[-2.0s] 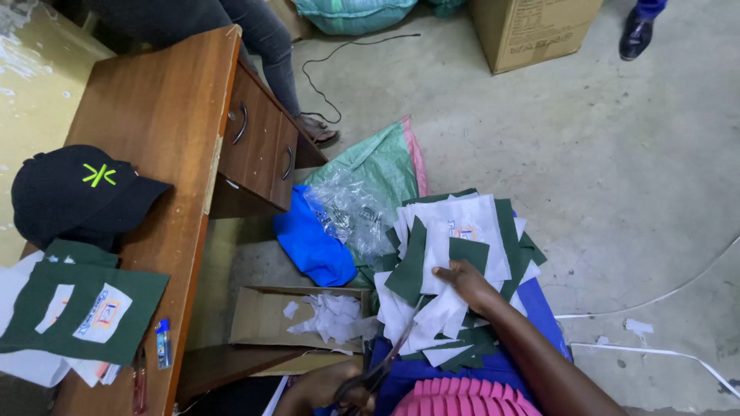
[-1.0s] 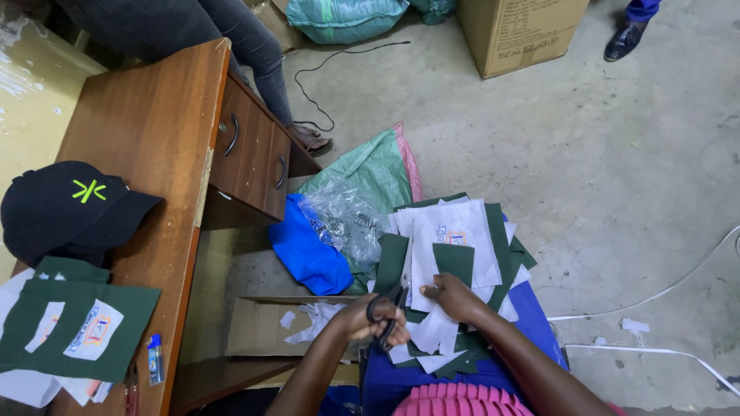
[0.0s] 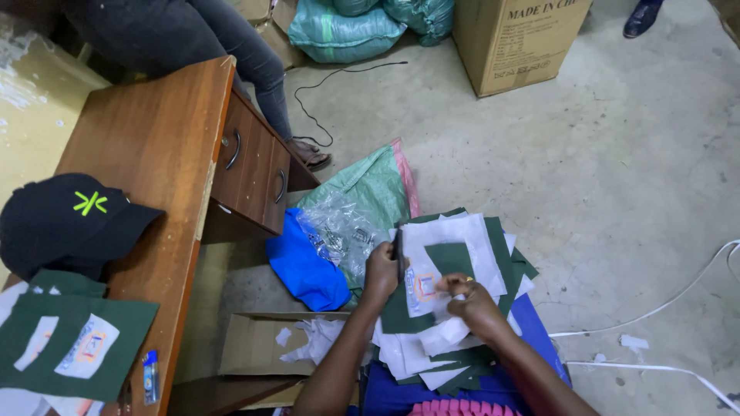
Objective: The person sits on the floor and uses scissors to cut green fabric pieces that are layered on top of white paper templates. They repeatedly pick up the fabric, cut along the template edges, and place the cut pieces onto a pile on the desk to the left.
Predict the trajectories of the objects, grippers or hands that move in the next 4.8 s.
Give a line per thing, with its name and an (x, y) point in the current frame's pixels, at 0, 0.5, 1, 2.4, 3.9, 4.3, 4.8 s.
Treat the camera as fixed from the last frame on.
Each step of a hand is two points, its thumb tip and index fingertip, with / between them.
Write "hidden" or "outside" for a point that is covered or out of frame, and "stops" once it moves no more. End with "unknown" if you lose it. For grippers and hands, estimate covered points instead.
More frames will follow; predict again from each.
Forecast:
black-handled scissors: (399, 252) (436, 278) (369, 343) (392, 268) (273, 321) (295, 325) (336, 278)
green fabric piece with embroidered badge: (424, 289) (436, 290) (433, 303) (428, 303) (104, 321) stops
green fabric piece with embroidered badge: (462, 237) (462, 237) (462, 237) (462, 237) (462, 237) (462, 237) (447, 264)
white backing paper offcut: (445, 333) (433, 320) (445, 332) (457, 330) (309, 337) (323, 336) hidden
left hand: (407, 260)/(401, 253) (414, 290)/(412, 284) (348, 378)/(346, 385) (394, 295)/(388, 285) (288, 337)/(285, 334) (304, 334)/(299, 333) (355, 292)/(347, 286)
right hand: (449, 308)/(445, 307) (426, 273)/(420, 278) (425, 299)/(427, 306) (446, 301)/(436, 297) (373, 295)/(364, 294) (443, 305)/(448, 273) (433, 292)/(438, 286)

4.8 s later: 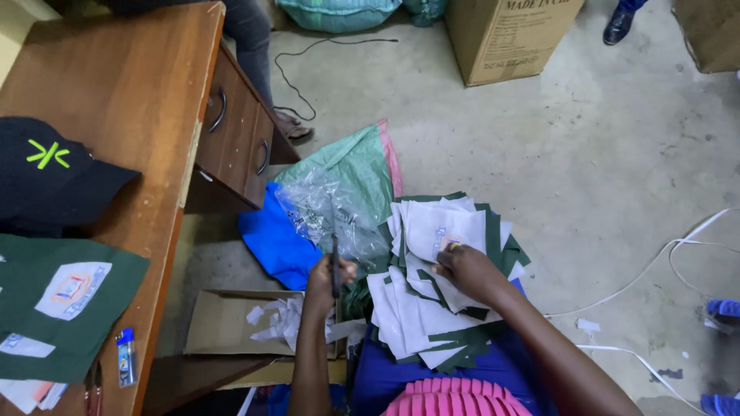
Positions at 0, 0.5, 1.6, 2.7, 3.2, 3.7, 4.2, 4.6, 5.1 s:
black-handled scissors: (335, 254) (403, 276) (417, 309) (413, 265) (412, 188) (395, 189) (422, 259) (392, 280) (361, 353)
green fabric piece with embroidered badge: (449, 245) (452, 246) (452, 245) (442, 239) (434, 247) (429, 237) (435, 271) (421, 273) (430, 274)
white backing paper offcut: hidden hidden hidden hidden (450, 314) (461, 331) (418, 319) (412, 318) (436, 326)
left hand: (355, 270)/(346, 263) (410, 312)/(415, 323) (416, 348)/(418, 363) (421, 266)/(424, 278) (418, 212)/(407, 204) (402, 206)/(397, 205) (400, 279)/(400, 272) (403, 292)/(391, 285) (358, 390)/(342, 409)
right hand: (436, 272)/(440, 266) (441, 248)/(457, 259) (444, 261)/(437, 285) (443, 276)/(440, 299) (467, 272)/(465, 264) (458, 270)/(446, 274) (415, 261)/(409, 270) (408, 275)/(428, 279) (422, 280)/(441, 282)

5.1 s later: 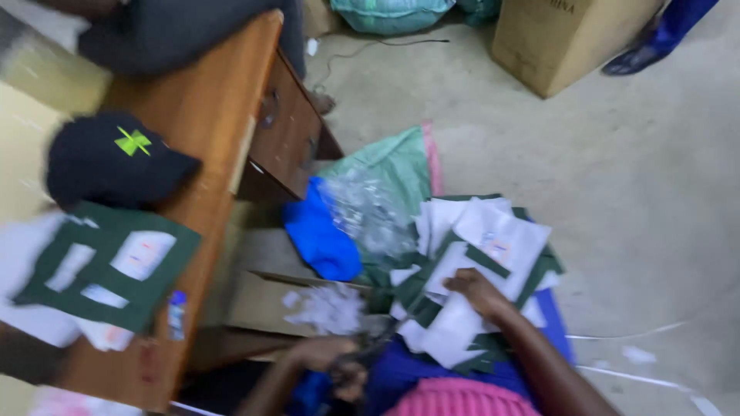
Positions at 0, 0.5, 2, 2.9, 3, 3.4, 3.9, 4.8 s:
black-handled scissors: (372, 344) (388, 312) (457, 234) (439, 236) (424, 220) (462, 264) (428, 253) (408, 319)
green fabric piece with embroidered badge: (451, 277) (448, 277) (444, 285) (452, 282) (453, 264) (446, 283) (449, 289) (454, 300)
white backing paper offcut: (451, 329) (443, 331) (481, 345) (505, 367) (501, 366) (444, 328) (449, 339) (452, 356)
left hand: (365, 379)/(349, 394) (373, 340)/(373, 350) (448, 247)/(451, 235) (429, 254)/(437, 245) (427, 249)/(423, 246) (434, 277)/(437, 265) (430, 293)/(419, 271) (391, 348)/(383, 356)
right hand: (442, 283)/(460, 287) (432, 281)/(446, 294) (493, 291)/(491, 284) (493, 303)/(498, 304) (483, 294)/(487, 295) (448, 275)/(443, 286) (443, 286)/(449, 298) (452, 293)/(462, 309)

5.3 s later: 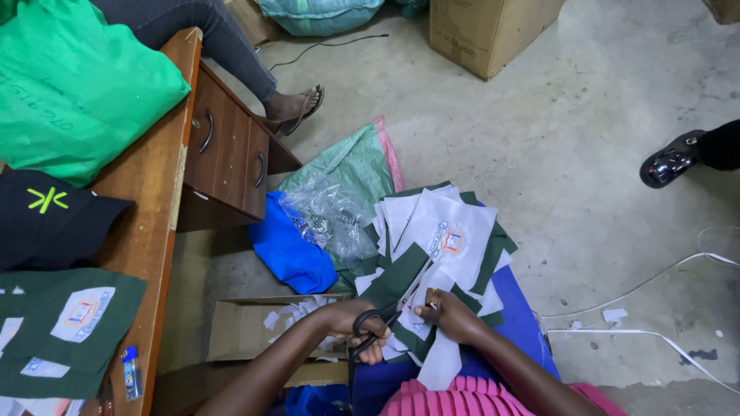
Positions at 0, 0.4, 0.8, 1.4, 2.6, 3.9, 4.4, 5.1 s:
black-handled scissors: (395, 309) (381, 304) (339, 300) (434, 224) (333, 305) (374, 326) (384, 313) (243, 290)
green fabric piece with embroidered badge: (419, 295) (413, 295) (413, 294) (410, 293) (416, 304) (417, 304) (415, 307) (303, 270)
white backing paper offcut: (441, 358) (440, 338) (432, 337) (448, 359) (446, 345) (445, 358) (451, 358) (456, 294)
left hand: (389, 335)/(380, 349) (374, 332)/(366, 342) (316, 317)/(322, 325) (419, 252)/(416, 243) (324, 338)/(329, 352) (360, 360)/(350, 369) (378, 341)/(371, 351) (246, 279)/(259, 278)
right hand: (414, 306)/(432, 311) (454, 299)/(446, 294) (449, 297)/(441, 306) (429, 313)/(412, 307) (420, 284)/(440, 293) (419, 301)/(442, 314) (416, 311)/(440, 318) (446, 284)/(452, 297)

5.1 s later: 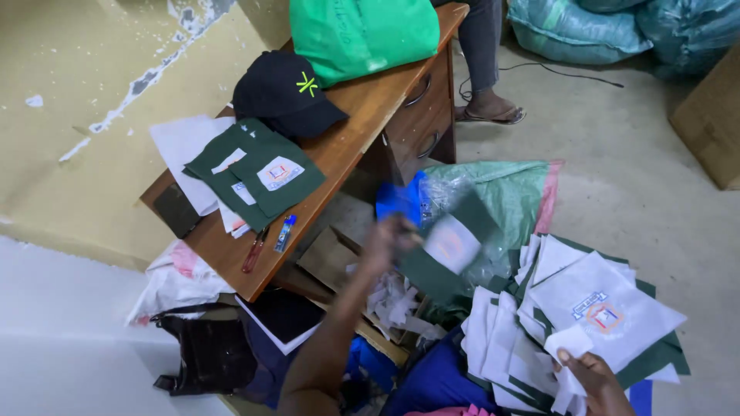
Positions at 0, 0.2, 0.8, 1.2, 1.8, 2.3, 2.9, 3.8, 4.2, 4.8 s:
black-handled scissors: (399, 229) (243, 177) (468, 286) (430, 252) (344, 269) (453, 232) (485, 249) (546, 320) (517, 297) (509, 288)
green fabric piece with embroidered badge: (451, 245) (318, 170) (281, 172) stops
green fabric piece with embroidered badge: (601, 314) (601, 314) (601, 314) (601, 314) (601, 314) (601, 314) (560, 375) (568, 371) (557, 358) (561, 357)
white backing paper offcut: (570, 364) (554, 366) (498, 334) (446, 312) (383, 285) (384, 284) hidden hidden hidden hidden
stack of green fabric and white backing sheets: (567, 326) (567, 326) (567, 326) (567, 326) (567, 326) (567, 326) (539, 357) (554, 347) stops
left hand: (407, 222)/(415, 228) (286, 186)/(291, 193) (472, 315)/(471, 308) (465, 293)/(444, 295) (352, 273)/(348, 283) (461, 248)/(454, 243) (498, 275)/(490, 267) (513, 335)/(519, 320) (523, 340)/(514, 325) (510, 322)/(504, 312)
right hand: (558, 349)/(555, 365) (546, 340)/(544, 359) (537, 313)/(513, 296) (451, 291)/(456, 292) (509, 320)/(498, 301) (621, 249)/(635, 250) (575, 282)/(575, 309) (548, 343)/(545, 354) (538, 332)/(529, 341) (536, 341)/(527, 339)

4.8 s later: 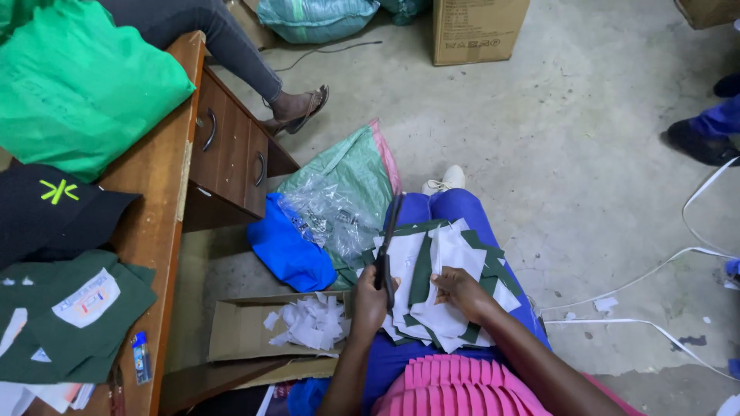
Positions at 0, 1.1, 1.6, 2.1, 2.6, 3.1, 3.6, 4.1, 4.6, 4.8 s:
black-handled scissors: (385, 254) (386, 239) (352, 268) (375, 334) (390, 341) (397, 307) (390, 284) (340, 266) (409, 214) (360, 210)
green fabric piece with embroidered badge: (453, 277) (433, 268) (416, 268) (416, 259) (418, 256) (419, 258) (412, 255) (406, 262) (406, 269) (404, 243)
left hand: (401, 281)/(393, 276) (397, 272)/(385, 279) (365, 297)/(359, 294) (383, 374)/(381, 387) (389, 376)/(396, 393) (402, 333)/(411, 346) (394, 300)/(409, 314) (356, 261)/(354, 261) (393, 235)/(390, 227) (370, 229)/(369, 229)
right hand: (431, 278)/(425, 281) (417, 276)/(417, 264) (416, 281)/(420, 288) (411, 256)/(414, 270) (413, 254)/(418, 266) (411, 257)/(417, 266) (407, 264)/(416, 257) (416, 265)/(403, 261) (420, 262)/(421, 273) (420, 266)/(421, 255)

